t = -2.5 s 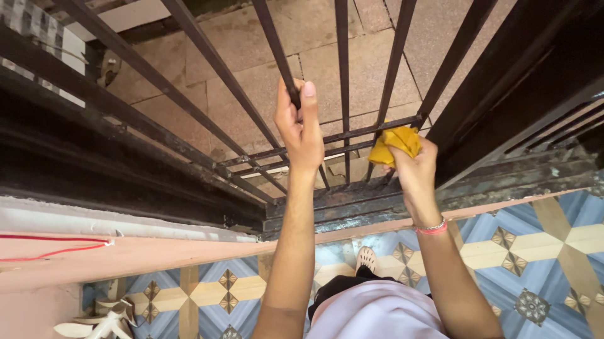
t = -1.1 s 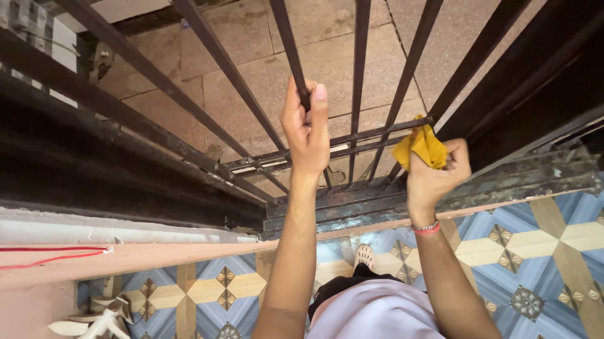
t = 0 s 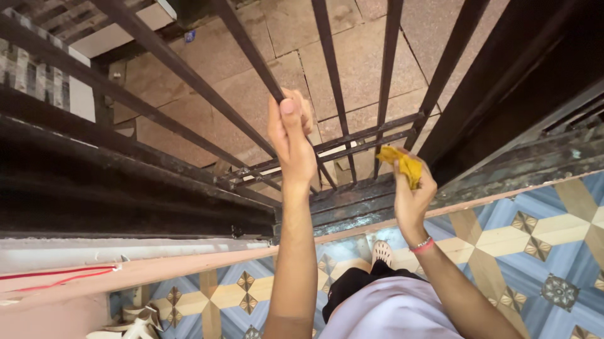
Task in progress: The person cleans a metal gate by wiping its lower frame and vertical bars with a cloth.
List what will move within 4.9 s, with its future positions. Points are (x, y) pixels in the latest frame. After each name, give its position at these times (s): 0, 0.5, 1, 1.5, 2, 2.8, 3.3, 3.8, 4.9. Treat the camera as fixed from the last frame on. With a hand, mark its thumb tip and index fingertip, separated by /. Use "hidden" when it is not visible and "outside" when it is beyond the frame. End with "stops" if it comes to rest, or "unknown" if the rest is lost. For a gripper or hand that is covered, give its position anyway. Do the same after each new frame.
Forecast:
yellow cloth: (402, 164) (386, 164) (387, 160) (388, 164) (383, 167) (386, 168) (382, 167) (383, 171) (381, 179)
right hand: (398, 166)/(401, 157) (391, 175)/(387, 151) (390, 168)/(386, 145) (383, 157)/(384, 148) (391, 179)/(387, 152) (391, 177)/(386, 151) (388, 174)/(386, 152) (388, 182)/(382, 159) (382, 185)/(380, 166)

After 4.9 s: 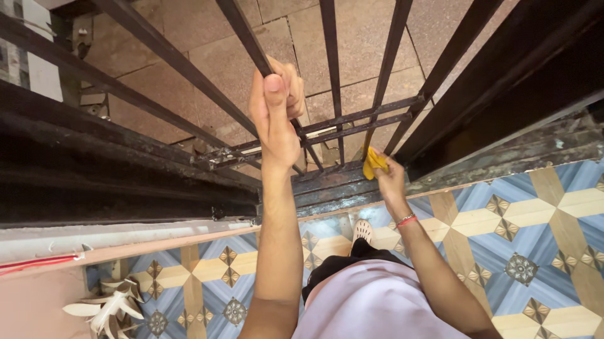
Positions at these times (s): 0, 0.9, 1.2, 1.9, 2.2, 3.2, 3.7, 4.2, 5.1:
yellow cloth: (374, 163) (376, 163) (376, 169) (361, 168) (364, 171) (356, 172) (354, 167) (355, 172) (354, 166)
left hand: (269, 84)/(287, 89) (281, 81)/(300, 80) (279, 76)/(296, 81) (282, 83)/(298, 87) (278, 89)/(290, 74) (275, 89)/(279, 60) (278, 82)/(298, 83) (280, 86)/(300, 79) (283, 86)/(300, 80)
right hand: (375, 169)/(373, 150) (380, 169)/(378, 152) (382, 172)/(380, 158) (369, 183)/(359, 158) (371, 186)/(365, 158) (365, 182)/(353, 160) (369, 181)/(351, 159) (362, 177)/(359, 158) (359, 173)/(356, 154)

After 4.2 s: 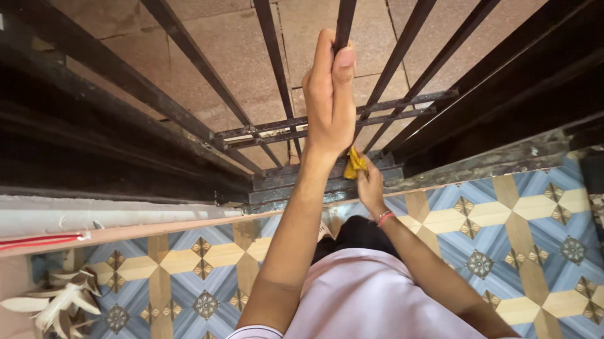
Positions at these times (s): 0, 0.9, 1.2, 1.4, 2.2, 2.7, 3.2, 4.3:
yellow cloth: (355, 164) (355, 158) (346, 151) (347, 155) (353, 153) (352, 152) (357, 147) (367, 144)
left hand: (343, 57)/(353, 55) (340, 60)/(348, 57) (334, 54)/(341, 57) (341, 49)/(342, 53) (338, 50)/(344, 56) (336, 50)/(342, 61) (336, 56)/(348, 59) (344, 53)/(353, 54)
right hand: (361, 169)/(359, 150) (360, 165)/(357, 147) (351, 161)/(348, 143) (351, 166)/(344, 145) (354, 161)/(351, 136) (352, 156)/(348, 136) (349, 150)/(354, 134) (370, 147)/(374, 127)

